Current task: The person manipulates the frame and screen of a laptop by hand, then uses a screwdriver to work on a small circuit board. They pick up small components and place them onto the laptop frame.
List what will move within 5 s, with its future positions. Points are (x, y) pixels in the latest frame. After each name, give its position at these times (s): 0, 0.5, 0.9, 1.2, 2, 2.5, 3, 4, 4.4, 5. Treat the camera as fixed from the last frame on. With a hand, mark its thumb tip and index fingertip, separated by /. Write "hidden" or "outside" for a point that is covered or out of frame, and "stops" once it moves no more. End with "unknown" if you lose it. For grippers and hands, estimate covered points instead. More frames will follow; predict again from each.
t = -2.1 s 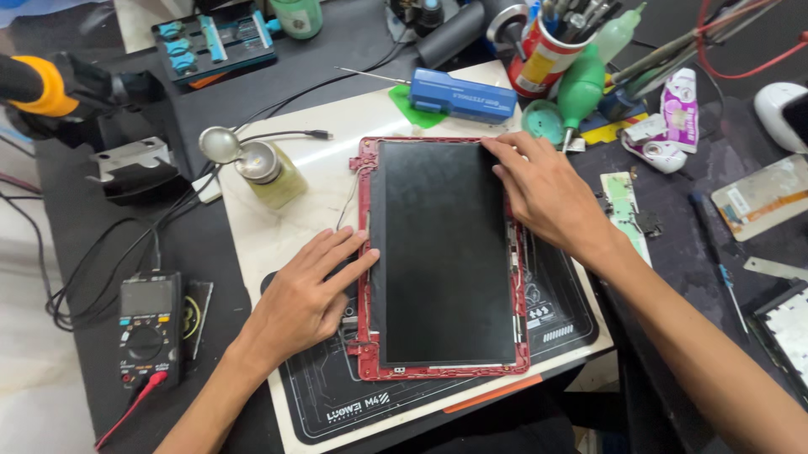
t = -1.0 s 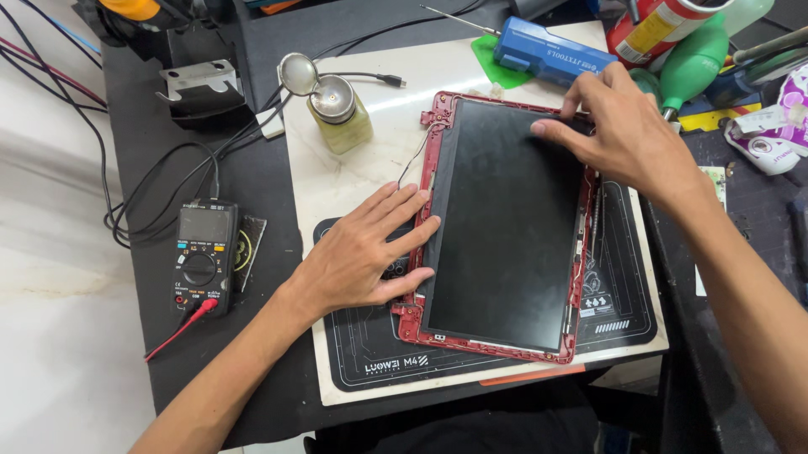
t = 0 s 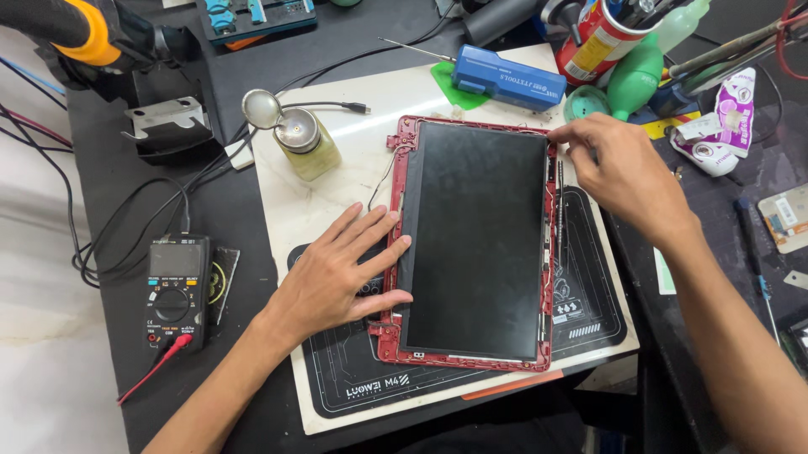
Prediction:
right hand: (573, 144)/(555, 137) (549, 141)/(560, 121) (547, 157)/(545, 133) (548, 159)/(545, 134) (546, 166)/(548, 138) (568, 185)/(569, 149) (554, 349)/(563, 303) (539, 383)/(550, 331) (539, 383)/(551, 330) (553, 387)/(566, 327)

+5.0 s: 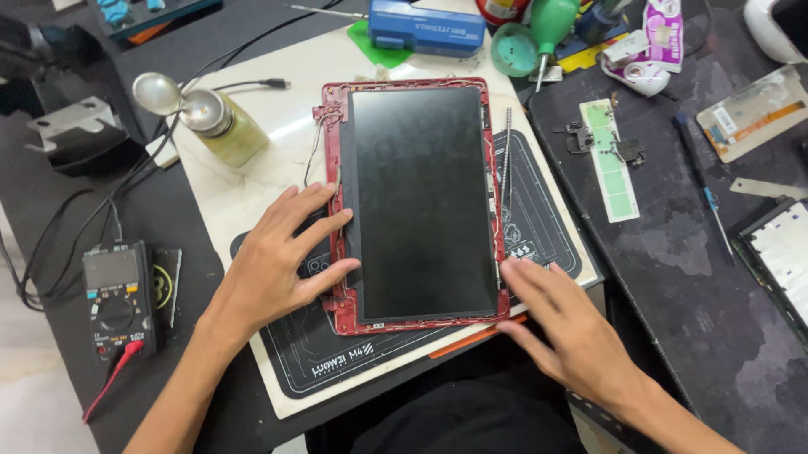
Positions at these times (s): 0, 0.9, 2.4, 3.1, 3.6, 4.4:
left hand: (354, 263)/(347, 212) (317, 233)/(331, 214) (350, 263)/(350, 226) (386, 298)/(375, 236) (388, 298)/(373, 235) (393, 299)/(378, 236)
right hand: (506, 327)/(508, 268) (531, 272)/(505, 249) (498, 327)/(485, 269) (503, 315)/(492, 270) (494, 317)/(489, 273) (515, 296)/(494, 256)

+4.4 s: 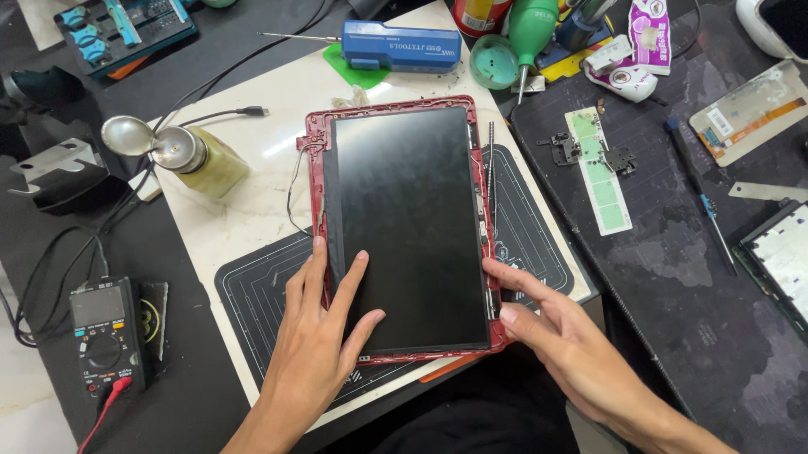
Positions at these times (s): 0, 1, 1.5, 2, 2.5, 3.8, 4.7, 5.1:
red laptop lid frame: (403, 231) (411, 226) (410, 221) (404, 222) (405, 227) (388, 237) (366, 275) (380, 263)
black laptop screen panel: (408, 230) (404, 223) (400, 221) (407, 224) (407, 227) (393, 237) (367, 270) (381, 255)
metal tweezers: (492, 177) (492, 177) (492, 177) (492, 177) (492, 177) (492, 177) (486, 172) (527, 124)
left hand: (381, 318)/(363, 256) (367, 318)/(352, 256) (363, 318)/(350, 253) (374, 317)/(359, 256) (379, 321)/(364, 260) (298, 234)/(307, 239) (299, 304)/(300, 295) (323, 305)/(318, 293)
right hand: (503, 312)/(483, 269) (511, 308)/(470, 273) (508, 312)/(466, 276) (509, 291)/(481, 265) (488, 299)/(485, 239) (487, 290)/(491, 225) (471, 162)/(492, 127) (525, 82)/(514, 76)

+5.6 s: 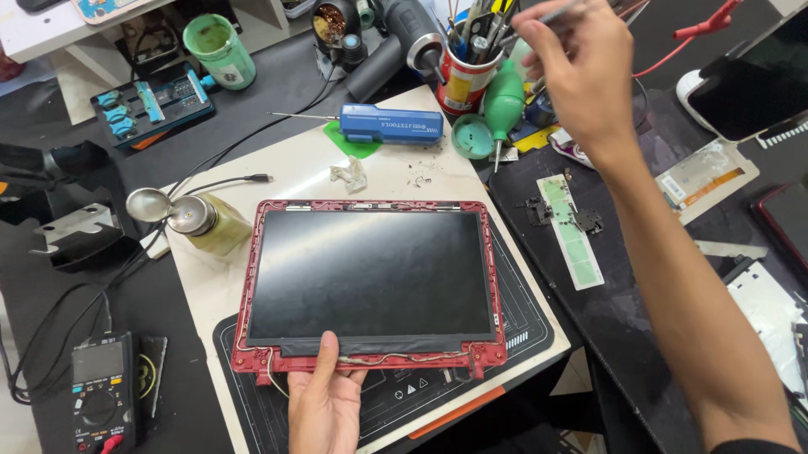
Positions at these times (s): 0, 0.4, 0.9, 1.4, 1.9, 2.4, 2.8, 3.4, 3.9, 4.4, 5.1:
metal tweezers: (543, 21) (531, 35) hidden hidden hidden hidden hidden hidden hidden hidden hidden
black and blue precision screwdriver: (656, 245) (656, 245) (656, 245) (656, 245) (693, 204) (721, 190) (722, 186) (721, 186) (746, 183) (748, 186) (786, 182)
left hand: (326, 336)/(321, 315) (334, 353)/(346, 342) (333, 369)/(369, 375) (326, 374)/(366, 372) (518, 300)/(512, 279) (540, 255)/(574, 233) (535, 248)/(566, 234) (541, 233)/(559, 216) (549, 232)/(578, 214) (543, 239)/(577, 217) (563, 236)/(582, 215)
right hand: (530, 23)/(523, 24) (505, 29)/(510, 19) (655, 170)/(655, 165) (661, 226)/(668, 209) (688, 208)/(698, 190) (715, 202)/(728, 179) (721, 189)/(737, 172) (713, 197)/(725, 178) (738, 187)/(754, 164) (738, 190)/(755, 168) (770, 190)/(805, 159)

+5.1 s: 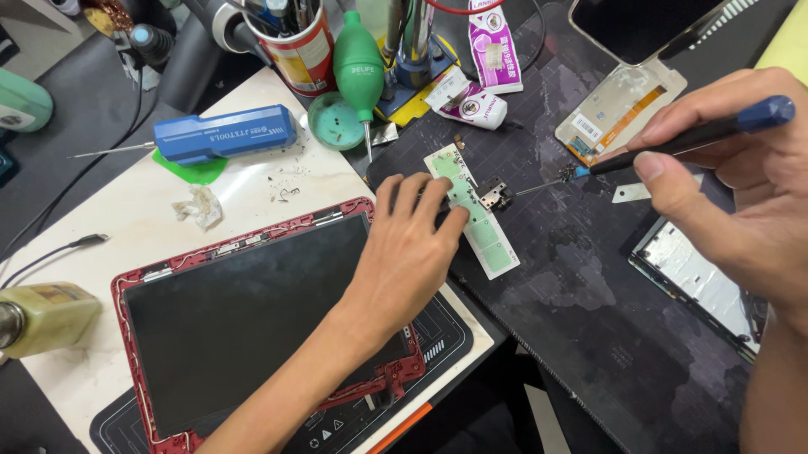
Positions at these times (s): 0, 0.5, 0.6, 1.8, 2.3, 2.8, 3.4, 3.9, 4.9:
black and blue precision screwdriver: (656, 151) (683, 174) (693, 181) (579, 282) (507, 297) (424, 341) (416, 375) (417, 377) (477, 289)
left hand: (444, 236)/(459, 208) (461, 235)/(457, 218) (445, 225)/(445, 223) (381, 280)/(395, 292) (324, 323)/(325, 289) (360, 369)/(369, 326) (362, 375)/(370, 333) (364, 373)/(373, 330) (357, 377)/(354, 333)
right hand: (641, 162)/(673, 119) (693, 177)/(722, 145) (702, 181)/(730, 158) (591, 282)/(601, 265) (482, 315)/(467, 294) (435, 340)/(458, 340) (426, 386)/(468, 373) (425, 392)/(468, 382) (492, 300)/(514, 291)

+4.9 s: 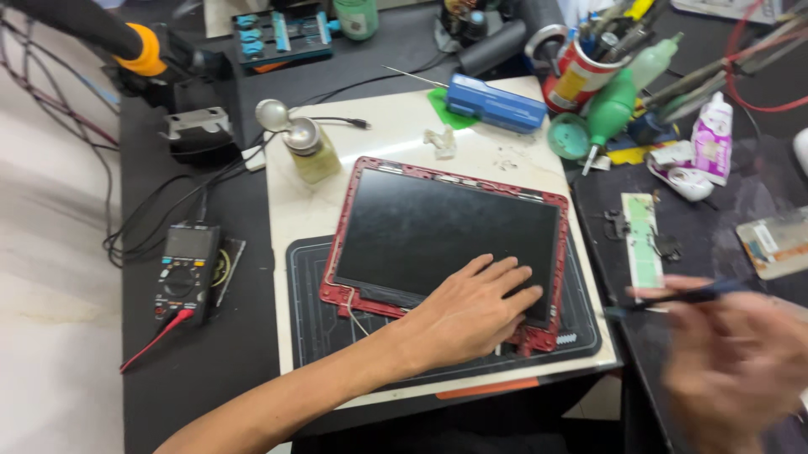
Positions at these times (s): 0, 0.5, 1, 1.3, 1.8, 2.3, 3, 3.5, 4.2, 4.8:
red laptop lid frame: (448, 251) (448, 251) (448, 251) (448, 251) (448, 251) (458, 241) (438, 210) (461, 208) stops
black laptop screen panel: (448, 246) (448, 246) (448, 246) (448, 246) (448, 246) (460, 235) (438, 202) (461, 202) stops
black and blue precision screwdriver: (669, 298) (694, 264) (707, 245) (705, 253) (732, 279) stops
yellowish bottle with metal flip lid: (312, 153) (312, 153) (360, 127) (369, 45) (366, 55) stops
small black metal hinge: (667, 247) (667, 247) (667, 247) (667, 247) (667, 247) (667, 247) (667, 247) (667, 247) (667, 247) (694, 259)
left hand: (512, 319)/(533, 282) (320, 170)/(245, 123) (370, 140)/(338, 74) (369, 65)/(358, 25) (368, 122)/(332, 59) (366, 243)/(354, 194) (349, 232)/(349, 190) (508, 292)/(526, 265) (643, 255)/(658, 244) (624, 224)/(636, 218)

